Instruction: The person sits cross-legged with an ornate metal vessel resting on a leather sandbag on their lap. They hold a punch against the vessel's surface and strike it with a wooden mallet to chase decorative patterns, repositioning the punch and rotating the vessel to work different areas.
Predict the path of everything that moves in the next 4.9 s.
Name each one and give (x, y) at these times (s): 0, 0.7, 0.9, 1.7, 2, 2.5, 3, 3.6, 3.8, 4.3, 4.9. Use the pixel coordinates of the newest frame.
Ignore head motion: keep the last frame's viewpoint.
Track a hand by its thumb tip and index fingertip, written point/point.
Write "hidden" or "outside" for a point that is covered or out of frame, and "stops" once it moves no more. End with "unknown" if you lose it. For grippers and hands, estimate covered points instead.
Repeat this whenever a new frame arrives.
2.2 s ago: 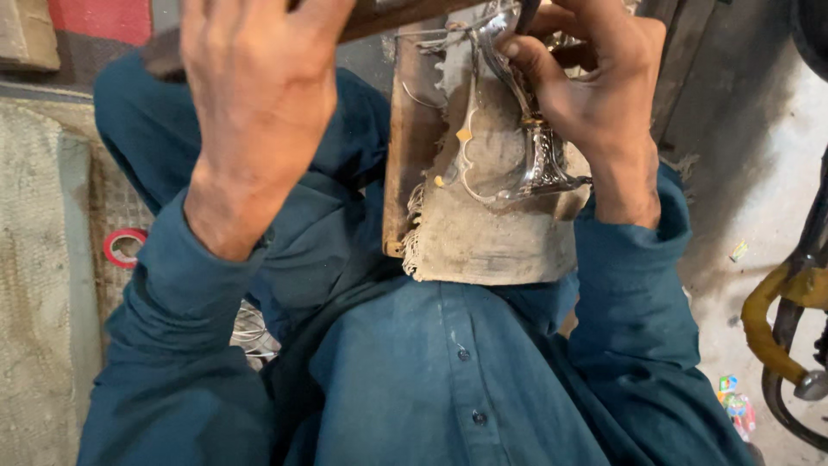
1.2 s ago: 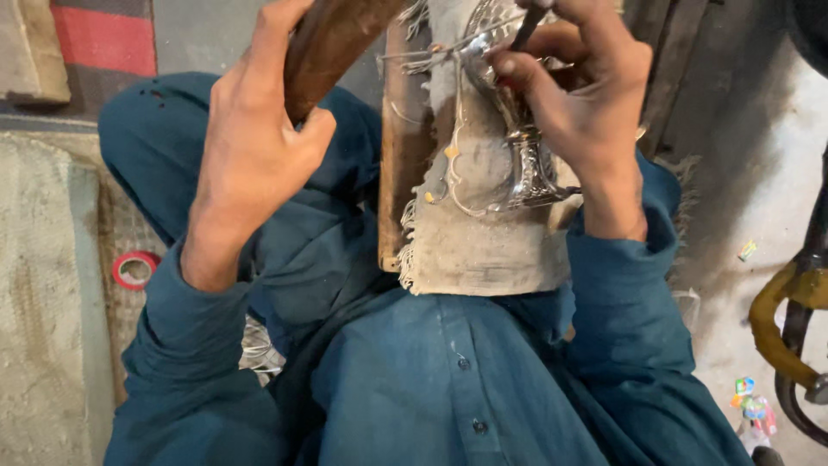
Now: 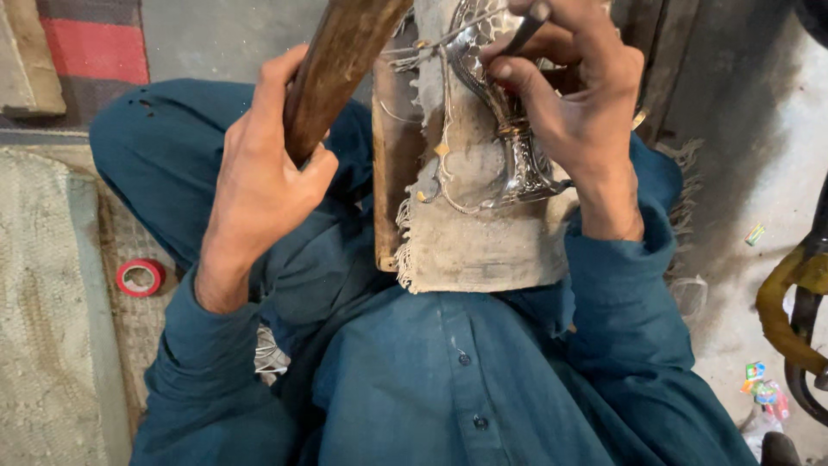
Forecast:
wooden mallet stick: (339, 62) (386, 36) (375, 25) (355, 27) (383, 20) (361, 16) (341, 14) (348, 23) (271, 31) (165, 110) (380, 51)
dark metal punch: (521, 36) (509, 42) (508, 39) (510, 33) (507, 39) (505, 34) (505, 33) (500, 39) (519, 42) (567, 49) (531, 51)
left hand: (324, 141)/(302, 56) (315, 79)/outside (316, 56)/outside (325, 55)/outside (310, 55)/outside (314, 51)/outside (305, 58)/outside (292, 67)/outside (271, 91)/(249, 7) (331, 166)/(274, 108) (328, 127)/(323, 35)
right hand: (504, 60)/(525, 10) (496, 56)/(520, 12) (492, 53)/(517, 10) (492, 54)/(519, 7) (493, 56)/(518, 2) (491, 60)/(511, 6) (494, 60)/(508, 7) (502, 66)/(513, 20) (612, 24)/outside (550, 70)/(576, 26) (510, 71)/(539, 31)

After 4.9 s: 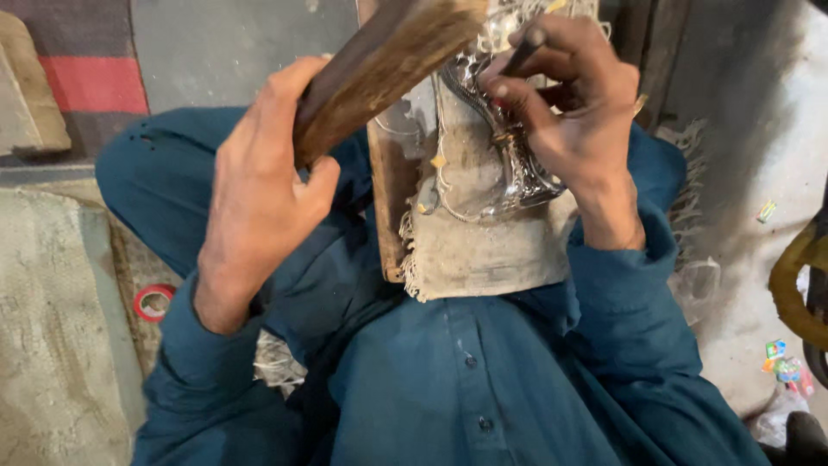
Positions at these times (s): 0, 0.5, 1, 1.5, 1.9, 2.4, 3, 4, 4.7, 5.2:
wooden mallet stick: (369, 75) (367, 48) (357, 41) (316, 42) (333, 38) (292, 38) (352, 38) (268, 69) (310, 32) outside
dark metal punch: (520, 58) (513, 55) (507, 57) (507, 54) (506, 55) (502, 55) (496, 60) (539, 43) (531, 45) (527, 45)
left hand: (324, 152)/(311, 68) (308, 93)/outside (295, 73)/outside (300, 74)/outside (290, 88)/(309, 21) (293, 72)/(301, 1) (298, 81)/outside (347, 165)/(314, 103) unknown
right hand: (501, 79)/(527, 39) (496, 78)/(519, 38) (495, 81)/(512, 37) (501, 82)/(507, 32) (501, 84)/(505, 33) (495, 90)/(501, 34) (496, 94)/(507, 41) (520, 73)/(544, 16) (509, 73)/(546, 11) (507, 72)/(539, 16)

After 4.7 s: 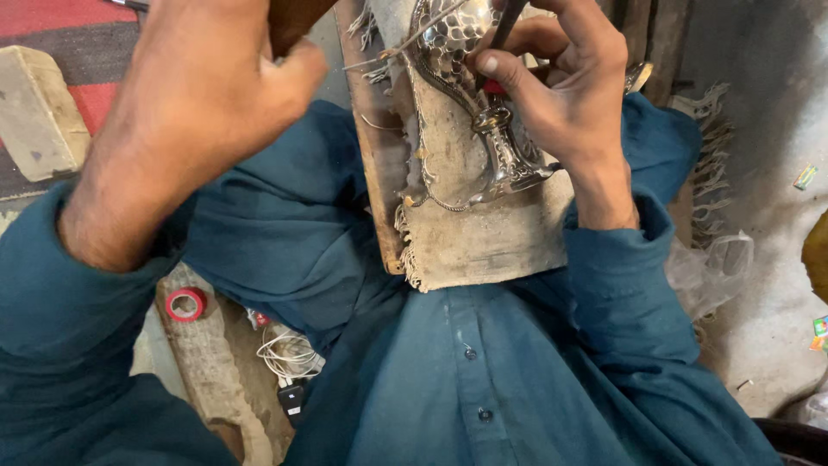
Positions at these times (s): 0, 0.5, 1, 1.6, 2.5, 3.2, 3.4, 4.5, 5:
wooden mallet stick: (281, 41) (308, 7) outside outside outside outside outside (183, 179) (268, 103)
dark metal punch: (503, 28) (499, 29) (505, 24) (496, 27) (488, 32) (495, 27) (498, 26) (528, 8) (467, 22)
right hand: (485, 59)/outside (484, 59)/outside (491, 61)/(510, 2) (483, 66)/outside (479, 65)/(493, 3) (483, 64)/outside (484, 62)/outside (524, 42)/outside (484, 59)/(475, 6)

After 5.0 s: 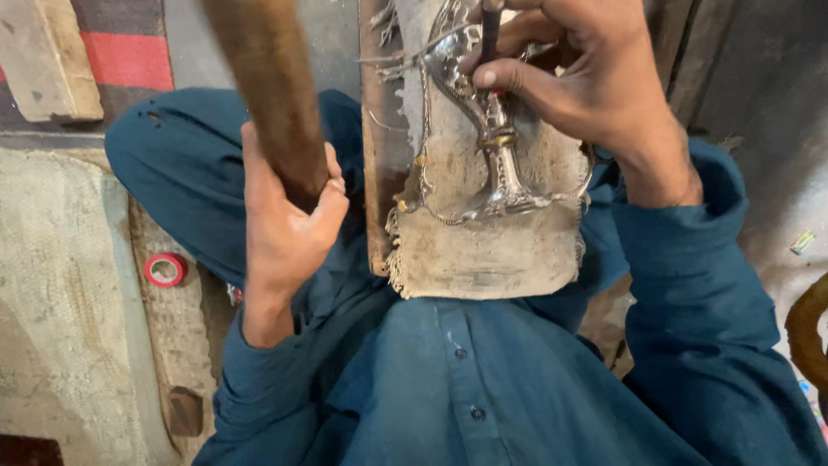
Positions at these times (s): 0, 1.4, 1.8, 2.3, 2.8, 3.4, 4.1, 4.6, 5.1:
wooden mallet stick: (274, 84) (142, 151) (141, 150) (287, 97) (317, 50) (340, 7) (316, 17) (377, 23) (382, 9)
dark metal punch: (489, 35) hidden (511, 37) (486, 37) (488, 35) (484, 33) (484, 35) (479, 37) (476, 36)
left hand: (336, 178)/(296, 128) (209, 195)/(166, 170) (212, 200)/(164, 170) (304, 180)/(269, 116) (320, 107)/(299, 0) (313, 78)/outside (318, 65)/outside (321, 80)/outside (320, 70)/outside
right hand: (500, 76)/(499, 21) (605, 239)/(568, 202) (506, 73)/(509, 21) (490, 74)/(490, 15) (489, 77)/(493, 18) (483, 76)/(489, 15) (488, 74)/(491, 20) (484, 77)/(483, 14) (479, 78)/(479, 9)

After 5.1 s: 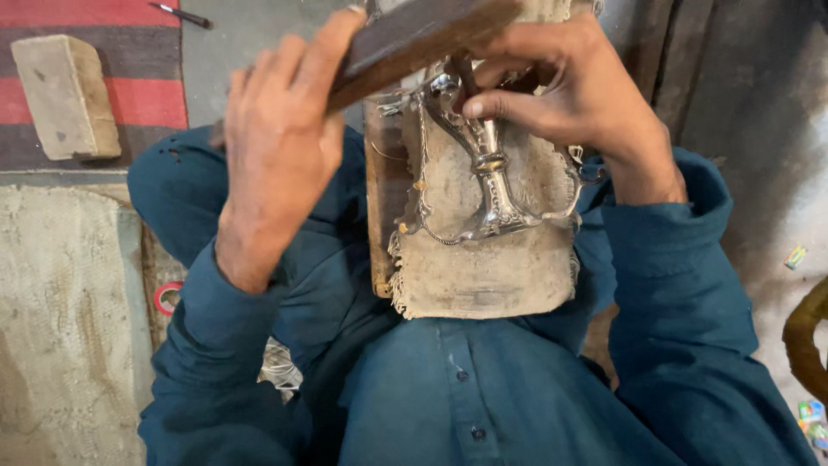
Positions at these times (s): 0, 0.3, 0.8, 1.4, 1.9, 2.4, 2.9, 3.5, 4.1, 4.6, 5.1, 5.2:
wooden mallet stick: (382, 54) (377, 53) (347, 47) (373, 61) (311, 66) (280, 94) (344, 72) (306, 55) (389, 61) (316, 47) (222, 103) (225, 83)
dark metal punch: (466, 75) (463, 77) (467, 77) (465, 79) (491, 64) (481, 74) (474, 75) (470, 75) (470, 75) (496, 56) (493, 64) (488, 62)
left hand: (327, 108)/(322, 15) (332, 104)/(325, 18) (328, 108)/(327, 21) (333, 120)/(337, 31) (314, 146)/(285, 70) (345, 182)/(308, 130) (338, 145)/(315, 61) (331, 120)/(334, 19) (321, 117)/(334, 19) (296, 130)/(277, 44) (350, 181)/(308, 129) (338, 182)/(296, 124)
right hand: (470, 111)/(467, 53) (473, 112)/(467, 60) (475, 112)/(467, 62) (478, 110)/(467, 57) (494, 95)/(480, 47) (486, 108)/(480, 52) (484, 109)/(473, 57) (483, 111)/(474, 61) (483, 107)/(468, 57) (510, 78)/(504, 41) (498, 96)/(498, 44) (491, 98)/(489, 44)

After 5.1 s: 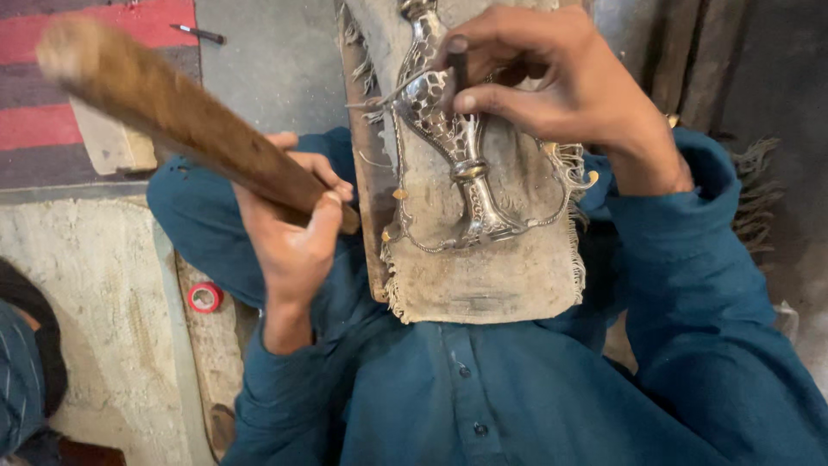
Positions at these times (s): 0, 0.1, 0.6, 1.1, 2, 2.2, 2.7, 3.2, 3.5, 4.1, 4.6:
wooden mallet stick: (201, 129) (204, 110) (265, 99) (253, 64) (328, 63) (335, 52) (330, 48) (333, 65) (314, 65) (230, 120) (274, 105)
dark metal punch: (459, 70) (452, 69) (457, 60) (457, 62) (458, 68) (455, 61) (451, 64) (446, 67) (466, 51) (438, 75) (430, 82)
left hand: (334, 193)/(286, 147) (322, 194)/(275, 142) (311, 178)/(265, 130) (281, 112)/(246, 3) (270, 111)/(286, 15) (266, 111)/(291, 12) (268, 122)/(281, 17) (262, 124)/(272, 23) (266, 135)/(252, 49) (319, 200)/(272, 149) (304, 171)/(252, 115)
right hand: (469, 102)/(461, 49) (461, 105)/(450, 51) (459, 92)/(455, 36) (457, 100)/(461, 53) (456, 104)/(457, 52) (452, 101)/(457, 50) (454, 99)/(452, 53) (455, 104)/(451, 53) (471, 87)/(465, 36) (454, 105)/(431, 50) (454, 113)/(434, 61)

